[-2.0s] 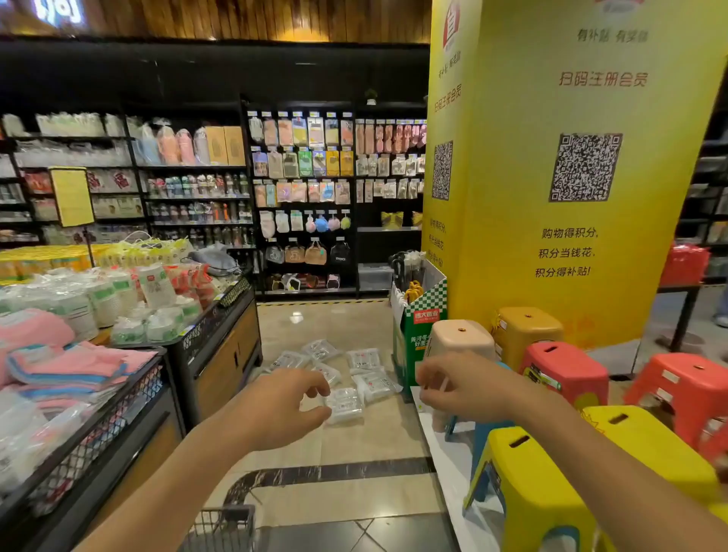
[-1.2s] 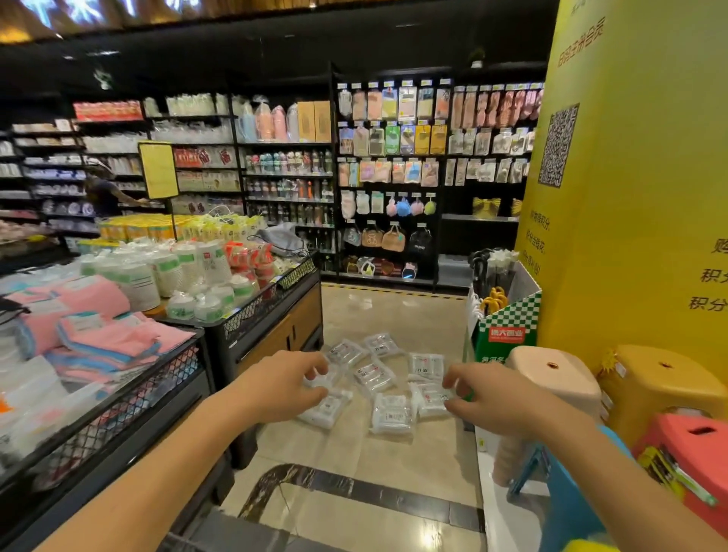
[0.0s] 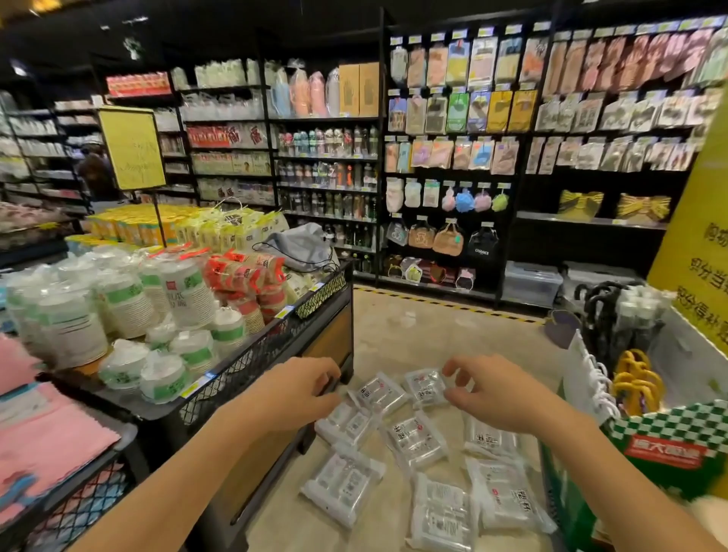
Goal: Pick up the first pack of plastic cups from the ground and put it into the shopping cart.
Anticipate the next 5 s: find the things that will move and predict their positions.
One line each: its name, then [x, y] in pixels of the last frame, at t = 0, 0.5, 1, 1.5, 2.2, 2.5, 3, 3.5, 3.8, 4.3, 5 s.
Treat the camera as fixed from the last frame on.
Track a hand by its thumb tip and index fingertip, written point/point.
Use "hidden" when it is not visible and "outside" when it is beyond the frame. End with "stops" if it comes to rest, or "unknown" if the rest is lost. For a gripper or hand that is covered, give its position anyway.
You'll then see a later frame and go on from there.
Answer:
clear pack of plastic cups: [342, 485] [342, 485] [342, 485] [342, 485] [349, 462] [382, 377] [444, 275] [518, 266] [533, 287] [420, 360] outside
left hand: [342, 395]/[341, 379] [345, 333]/[346, 325] [329, 353]/[333, 347] [324, 442]/[325, 431] [336, 445]/[337, 430] [366, 360]/[368, 346] [421, 250]/[427, 235] [494, 234]/[511, 218] [522, 246]/[552, 234] [459, 313]/[508, 312] [32, 479]/outside
right hand: [440, 389]/[440, 373] [406, 332]/[405, 325] [367, 361]/[374, 357] [357, 454]/[367, 448] [362, 461]/[376, 447] [395, 380]/[408, 363] [468, 270]/[481, 255] [540, 265]/[566, 251] [541, 287]/[578, 279] [367, 371]/[381, 380] outside

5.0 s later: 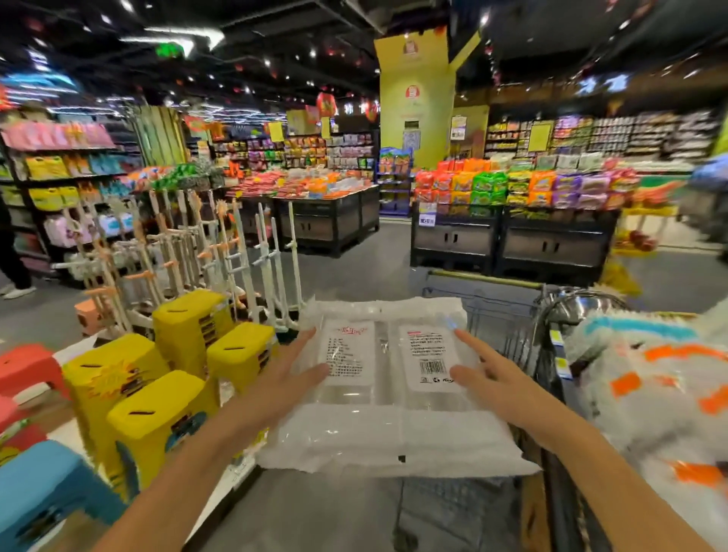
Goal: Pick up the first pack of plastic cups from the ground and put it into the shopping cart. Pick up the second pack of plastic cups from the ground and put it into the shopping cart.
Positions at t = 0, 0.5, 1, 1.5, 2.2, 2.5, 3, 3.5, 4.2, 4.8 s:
clear pack of plastic cups: [390, 384] [463, 328] [455, 275] [476, 302] [465, 395] [460, 416] [459, 409] [466, 330] [466, 330] hidden
left hand: [333, 357]/[319, 320] [418, 309]/[408, 284] [426, 267]/[423, 251] [451, 299]/[447, 285] [443, 388]/[441, 370] [439, 407]/[439, 388] [442, 395]/[440, 388] [450, 292]/[446, 297] [321, 278]/[313, 278] outside
right hand: [450, 366]/[452, 328] [516, 332]/[520, 304] [497, 283]/[506, 262] [505, 311]/[512, 295] [488, 403]/[494, 390] [482, 422]/[488, 411] [481, 407]/[483, 402] [485, 296]/[487, 300] [360, 263]/[352, 263] [86, 439]/[78, 442]

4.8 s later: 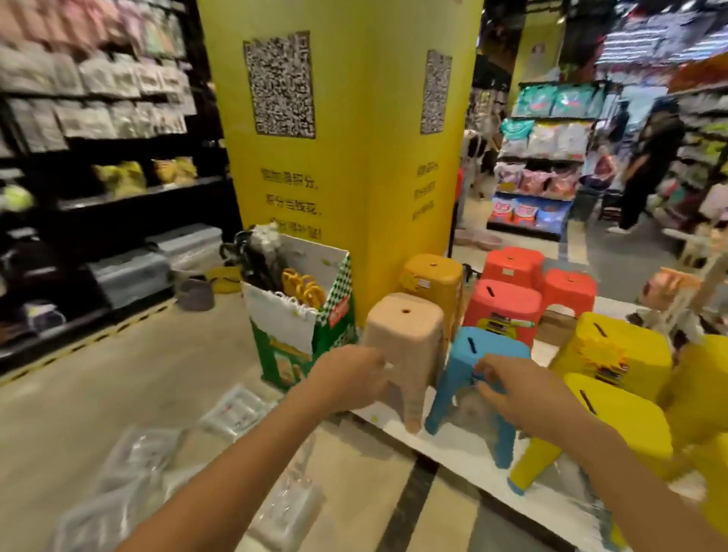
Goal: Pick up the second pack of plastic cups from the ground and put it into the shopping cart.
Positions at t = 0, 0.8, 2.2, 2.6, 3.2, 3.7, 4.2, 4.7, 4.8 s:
clear pack of plastic cups: [287, 510] [287, 510] [287, 510] [272, 511] [298, 428] [340, 322] [395, 310] [438, 445] [452, 513]
left hand: [389, 376]/[381, 377] [226, 356]/[223, 353] [248, 457]/[256, 438] [261, 485]/[266, 469] [282, 399]/[287, 386] [317, 281]/[327, 271] [369, 248]/[389, 237] [424, 330]/[462, 321] [445, 380]/[489, 371]
right hand: [474, 381]/[473, 376] [300, 344]/[298, 340] [280, 480]/[294, 466] [283, 507]/[301, 489] [315, 420]/[329, 407] [360, 312]/[380, 298] [407, 295]/[444, 287] [403, 435]/[481, 462] [404, 521]/outside

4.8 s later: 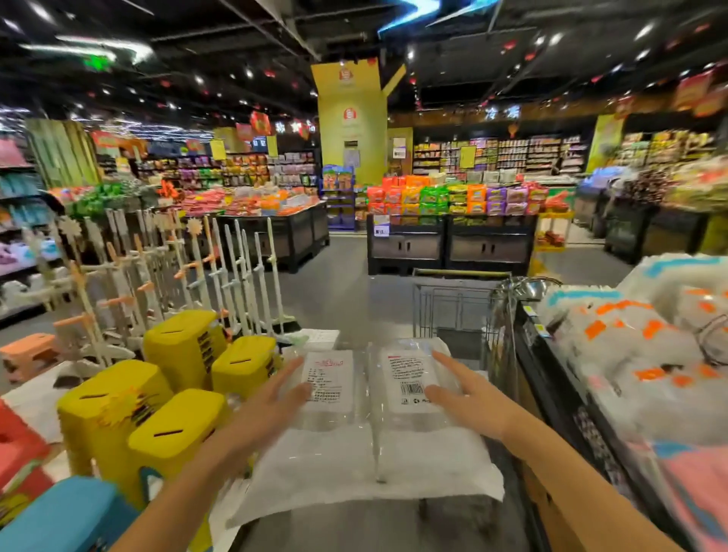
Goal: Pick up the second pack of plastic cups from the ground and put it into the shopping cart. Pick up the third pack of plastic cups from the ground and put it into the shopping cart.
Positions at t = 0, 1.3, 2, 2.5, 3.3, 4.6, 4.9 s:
clear pack of plastic cups: [370, 423] [481, 314] [473, 356] [466, 411] [465, 429] hidden hidden
left hand: [317, 380]/[313, 352] [456, 283]/[450, 272] [451, 337]/[447, 323] [444, 391]/[443, 376] [443, 414]/[443, 403] [411, 281]/[407, 281] [373, 280]/[363, 283]
right hand: [423, 384]/[430, 348] [515, 294]/[520, 281] [499, 344]/[503, 332] [490, 399]/[494, 389] [488, 421]/[492, 409] [438, 275]/[436, 276] [393, 272]/[387, 272]

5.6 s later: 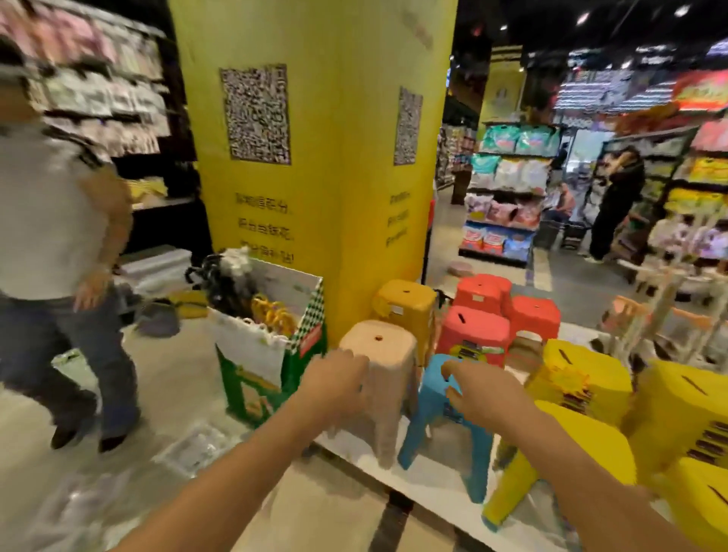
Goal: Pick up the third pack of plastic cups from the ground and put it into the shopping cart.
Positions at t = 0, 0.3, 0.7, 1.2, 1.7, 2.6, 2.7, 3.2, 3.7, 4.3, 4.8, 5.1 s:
clear pack of plastic cups: hidden [244, 479] [244, 479] [244, 479] [244, 479] [241, 479] [241, 477] [219, 410] [203, 304] [264, 283] [407, 367] [524, 477]
left hand: [374, 389]/[371, 373] [217, 379]/[212, 373] [175, 355]/[169, 356] [217, 333]/[213, 330] [201, 352]/[202, 349] [226, 466]/[224, 458] [226, 466]/[225, 457] [201, 402]/[198, 389] [177, 287]/[176, 275] [246, 258]/[256, 244] [390, 328]/[409, 305] [506, 414]/[536, 387]
right hand: [450, 386]/[448, 372] [295, 364]/[294, 357] [247, 342]/[245, 338] [274, 324]/[275, 325] [258, 358]/[261, 358] [252, 475]/[264, 456] [253, 474]/[263, 455] [238, 402]/[247, 387] [225, 294]/[237, 282] [289, 281]/[310, 269] [445, 385]/[484, 372] outside

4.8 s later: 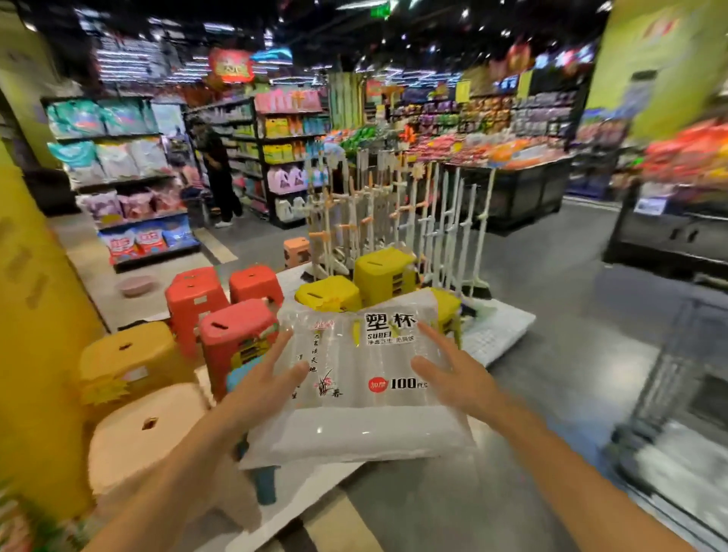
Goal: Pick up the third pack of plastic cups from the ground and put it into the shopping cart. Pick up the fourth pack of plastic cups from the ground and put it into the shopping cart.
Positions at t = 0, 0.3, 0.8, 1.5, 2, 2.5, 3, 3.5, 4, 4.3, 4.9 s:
clear pack of plastic cups: [358, 378] [495, 360] [591, 357] outside outside outside outside outside outside outside hidden
left hand: [309, 360]/[294, 324] [455, 336]/[440, 305] [560, 326]/[558, 300] outside outside outside [727, 419]/[721, 400] [714, 439]/[705, 421] outside outside [626, 241]/[618, 241]
right hand: [412, 356]/[417, 322] [554, 355]/[560, 323] [662, 374]/[687, 348] outside outside outside outside outside outside outside [674, 242]/[663, 238]

